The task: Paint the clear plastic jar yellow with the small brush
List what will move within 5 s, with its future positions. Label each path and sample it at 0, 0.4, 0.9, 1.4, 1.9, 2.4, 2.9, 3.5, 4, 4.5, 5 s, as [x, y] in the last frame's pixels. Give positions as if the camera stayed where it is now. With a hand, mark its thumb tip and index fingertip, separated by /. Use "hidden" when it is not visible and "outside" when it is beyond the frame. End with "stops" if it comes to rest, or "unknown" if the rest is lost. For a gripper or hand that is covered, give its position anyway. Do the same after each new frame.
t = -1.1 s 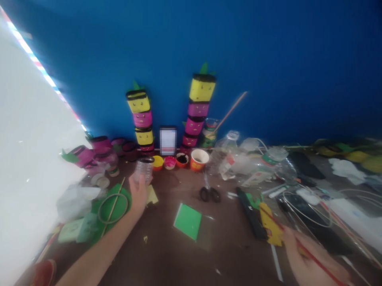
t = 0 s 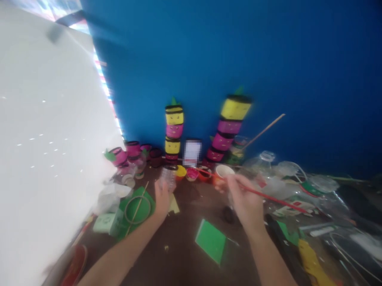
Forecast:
red-handled paintbrush: [248, 189] [223, 169] [208, 169] [206, 170] [205, 170] [226, 167] [205, 199] [203, 200] [216, 195] [219, 188] [220, 186]
right hand: [227, 177]/[223, 179] [209, 166]/[206, 168] [199, 169]/[197, 169] [197, 171]/[195, 173] [197, 169]/[195, 171] [210, 163]/[207, 162] [200, 198]/[198, 196] [198, 197]/[196, 196] [207, 191]/[205, 190] [209, 185]/[210, 183] [211, 182]/[212, 182]

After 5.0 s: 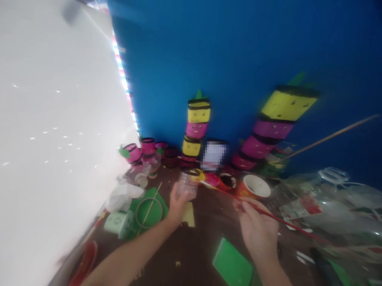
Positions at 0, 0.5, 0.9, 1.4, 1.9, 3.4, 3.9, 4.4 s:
clear plastic jar with black rim: [189, 183] [187, 183] [187, 183] [182, 181] [181, 181] [185, 182] stops
red-handled paintbrush: [255, 208] [253, 208] [252, 208] [248, 195] [226, 186] [247, 194] stops
left hand: [186, 190]/[186, 183] [185, 189]/[186, 183] [184, 188]/[184, 183] [179, 186]/[178, 181] [183, 186]/[179, 181] stops
right hand: [242, 201]/[243, 200] [242, 201]/[243, 200] [241, 202]/[241, 199] [227, 185]/[225, 184] [215, 180]/[211, 182] [238, 186]/[234, 187] [237, 188]/[233, 188] [236, 189]/[233, 189]

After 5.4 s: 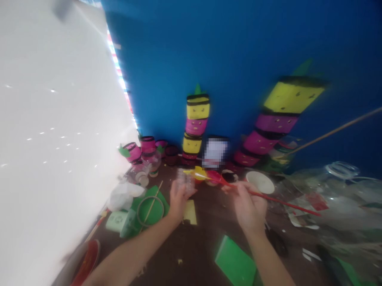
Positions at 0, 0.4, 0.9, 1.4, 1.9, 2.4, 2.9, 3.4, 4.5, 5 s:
red-handled paintbrush: [251, 192] [249, 191] [255, 191] [240, 188] [233, 184] [252, 184] [247, 183] [249, 184] [253, 184] [249, 183]
right hand: [237, 185]/[233, 185] [240, 183]/[235, 185] [242, 182]/[238, 183] [222, 179]/[218, 180] [218, 177]/[213, 178] [241, 176]/[233, 178] [238, 176]/[230, 178] [240, 178]/[233, 180] stops

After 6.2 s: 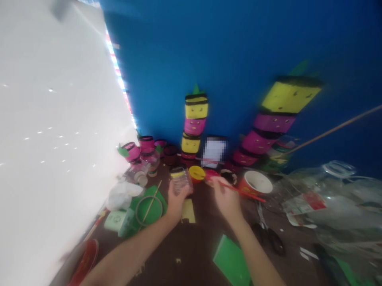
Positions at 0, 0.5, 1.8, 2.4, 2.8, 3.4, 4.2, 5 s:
red-handled paintbrush: [229, 187] [246, 184] [246, 184] [243, 184] [242, 183] [252, 183] [245, 183] [252, 184]
left hand: [187, 185]/[181, 179] [186, 183]/[183, 179] [186, 184]/[182, 179] [186, 184]/[182, 179] [186, 184]/[184, 179] [184, 184]/[184, 179] [183, 184]/[185, 179] [177, 181]/[181, 177]
right hand: [216, 180]/[211, 180] [236, 176]/[232, 178] [235, 177]/[230, 179] [233, 177]/[229, 179] [235, 177]/[231, 179] [243, 177]/[238, 178] [236, 178]/[231, 179] [239, 175]/[234, 177]

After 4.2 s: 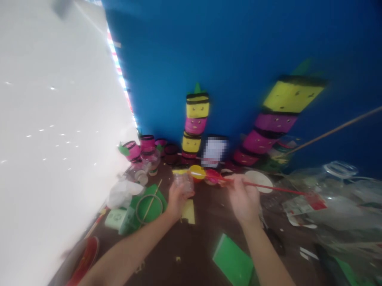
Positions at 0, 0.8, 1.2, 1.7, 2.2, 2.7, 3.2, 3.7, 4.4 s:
red-handled paintbrush: [246, 183] [253, 183] [232, 185] [229, 186] [243, 183] [244, 182] [241, 184] [245, 182] [246, 183]
left hand: [183, 183]/[185, 178] [178, 180]/[181, 176] [186, 182]/[181, 177] [187, 182]/[181, 177] [186, 181]/[184, 177] [187, 182]/[184, 177] [190, 184]/[184, 178] stops
right hand: [237, 177]/[231, 179] [240, 175]/[234, 176] [217, 178]/[213, 178] [217, 179]/[213, 179] [237, 176]/[229, 178] [236, 176]/[229, 178] [230, 178]/[223, 179] [236, 176]/[230, 178] [236, 177]/[229, 179]

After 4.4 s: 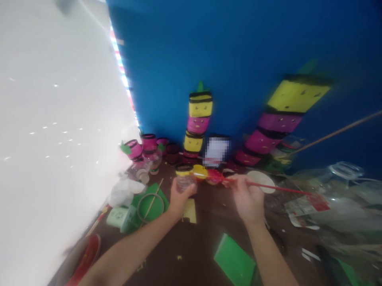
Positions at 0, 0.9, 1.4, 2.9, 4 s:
red-handled paintbrush: [249, 184] [256, 187] [258, 189] [264, 192] [244, 186]
right hand: [239, 178]/[232, 179] [241, 181]/[233, 181] [242, 181]/[233, 182] [244, 182]/[236, 182] [225, 178]/[222, 179]

